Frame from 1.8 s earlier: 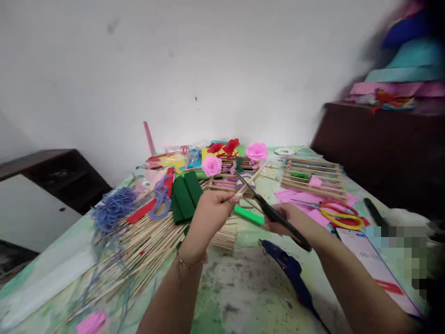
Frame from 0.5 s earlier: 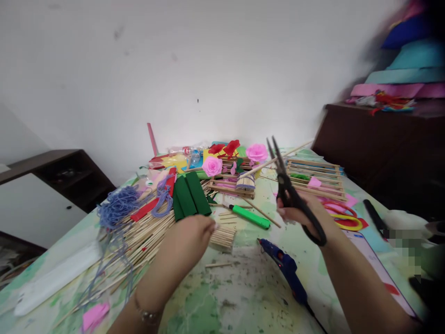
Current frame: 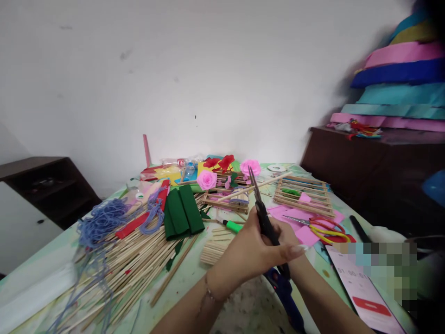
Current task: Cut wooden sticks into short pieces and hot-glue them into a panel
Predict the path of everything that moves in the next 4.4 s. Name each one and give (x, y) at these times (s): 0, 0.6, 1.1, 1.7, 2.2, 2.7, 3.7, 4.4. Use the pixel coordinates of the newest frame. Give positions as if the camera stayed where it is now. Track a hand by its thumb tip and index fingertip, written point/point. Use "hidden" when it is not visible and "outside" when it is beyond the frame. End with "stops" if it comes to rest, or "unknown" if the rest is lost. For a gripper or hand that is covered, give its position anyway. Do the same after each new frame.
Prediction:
black scissors: (263, 213) (261, 216) (259, 220) (266, 211) (267, 212) (264, 212) (265, 207) (255, 207)
long wooden stick: (256, 186) (254, 186) (249, 190) (253, 184) (253, 185) (252, 186) (248, 187) (241, 188)
left hand: (297, 250)/(274, 222) (228, 190)/(232, 195) (223, 192)/(216, 216) (256, 209)/(240, 191) (307, 267)/(278, 228) (297, 254)/(276, 226) (274, 228)/(252, 201) (231, 201)/(232, 217)
right hand: (258, 235)/(261, 235) (257, 243)/(259, 241) (258, 247)/(260, 246) (261, 234)/(263, 236) (267, 241)/(266, 237) (265, 241)/(262, 237) (266, 226)/(269, 227) (261, 220)/(271, 226)

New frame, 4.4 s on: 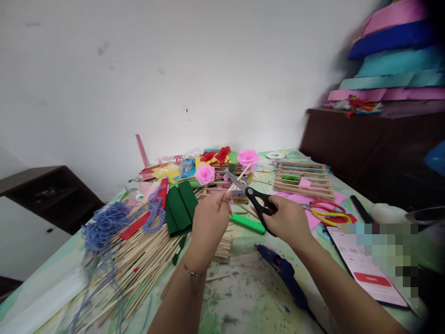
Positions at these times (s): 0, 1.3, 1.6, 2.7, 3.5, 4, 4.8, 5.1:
black scissors: (254, 197) (256, 183) (252, 184) (257, 184) (256, 187) (253, 191) (251, 194) (249, 196)
long wooden stick: (238, 179) (257, 159) (253, 162) (254, 163) (257, 160) hidden hidden hidden
left hand: (228, 193)/(230, 209) (250, 198)/(251, 202) (246, 196)/(249, 204) (250, 195)/(246, 204) (247, 192)/(235, 211) (243, 195)/(229, 210) (238, 194)/(236, 205) (235, 194)/(239, 205)
right hand: (261, 209)/(271, 214) (256, 212)/(253, 206) (262, 207)/(254, 205) (264, 191)/(268, 205) (269, 190)/(275, 214) (267, 196)/(278, 217) (263, 198)/(271, 212) (261, 198)/(270, 214)

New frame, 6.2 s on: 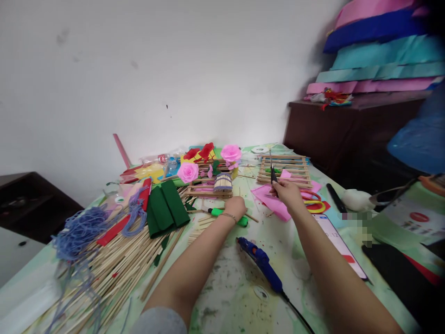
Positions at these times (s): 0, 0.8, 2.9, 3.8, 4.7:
black scissors: (273, 174) (244, 178) (246, 220) (247, 218) (244, 223)
long wooden stick: hidden (213, 184) (216, 210) (227, 203) (225, 208)
left hand: (247, 210)/(242, 206) (233, 209)/(237, 205) (215, 218)/(216, 221) (216, 220)/(221, 228) (215, 219)/(221, 231)
right hand: (270, 181)/(270, 181) (269, 206)/(259, 210) (247, 236)/(244, 233) (249, 237)/(243, 236) (245, 242)/(244, 240)

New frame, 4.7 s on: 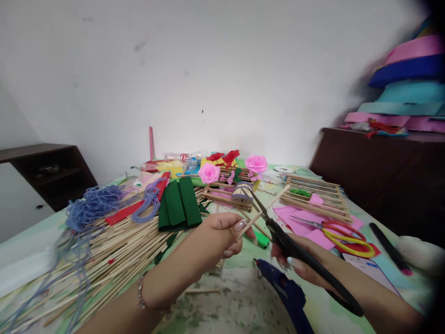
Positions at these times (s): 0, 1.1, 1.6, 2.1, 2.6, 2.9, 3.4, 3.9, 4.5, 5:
long wooden stick: (264, 211) (261, 208) (260, 209) (259, 207) (259, 211) (259, 210) (262, 208) (266, 206) (276, 212) (271, 204)
left hand: (250, 221)/(252, 239) (248, 220)/(252, 239) (248, 219)/(249, 237) (247, 218)/(250, 236) (244, 224)/(245, 244) (245, 227)/(240, 245) (240, 230)/(236, 245) (250, 226)/(242, 248) (249, 243)/(251, 236) (244, 232)/(243, 239)
right hand: (288, 261)/(275, 261) (289, 257)/(273, 258) (286, 259)/(272, 261) (286, 256)/(277, 264) (273, 272)/(289, 271) (270, 275)/(294, 270) (277, 268)/(295, 270) (284, 275)/(293, 270) (279, 282)/(291, 279) (277, 273)/(291, 275)

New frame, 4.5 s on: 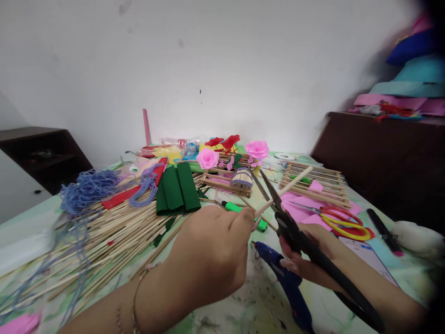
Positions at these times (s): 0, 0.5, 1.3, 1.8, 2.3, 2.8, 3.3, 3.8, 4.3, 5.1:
black scissors: (288, 225) (286, 223) (285, 222) (284, 223) (283, 226) (281, 229) (283, 227) (282, 230) (282, 226) (277, 228)
long wooden stick: (280, 194) (274, 187) (279, 188) (279, 188) (274, 193) (274, 190) (272, 191) (280, 193) (271, 188) (277, 190)
left hand: (249, 226)/(251, 219) (244, 215)/(243, 222) (248, 218)/(251, 222) (241, 217)/(249, 206) (249, 214)/(245, 210) (242, 214)/(239, 227) (247, 214)/(240, 231) (257, 211)/(249, 237) (248, 205)/(244, 222) (239, 213)/(241, 226)
right hand: (279, 263)/(291, 260) (276, 254)/(291, 256) (280, 260)/(281, 255) (278, 255)/(280, 257) unknown

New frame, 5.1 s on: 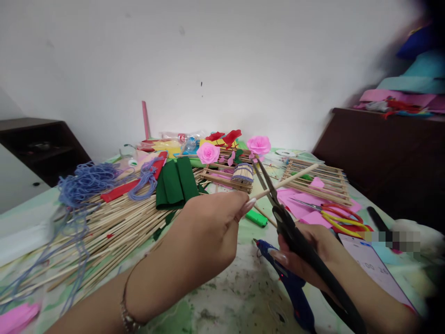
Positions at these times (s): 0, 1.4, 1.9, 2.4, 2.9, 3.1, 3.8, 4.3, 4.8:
black scissors: (286, 224) (286, 226) (283, 227) (301, 190) (294, 209) stops
long wooden stick: (282, 185) (287, 184) (274, 187) (243, 166) (270, 205) (264, 230) (281, 253) (301, 283) (313, 221)
left hand: (241, 208)/(243, 221) (243, 212)/(234, 234) (239, 212)/(229, 232) (224, 183)/(224, 196) (245, 210)/(235, 227) (250, 223)/(239, 239) (253, 243)/(254, 255) (267, 286)/(277, 305) (273, 239)/(262, 248)
right hand: (265, 253)/(288, 261) (267, 256)/(283, 257) (272, 256)/(292, 261) (290, 208)/(299, 213) (302, 202)/(300, 200) (284, 236)/(277, 228) (290, 251)/(288, 262) (320, 290)/(313, 314) (323, 227)/(315, 245)

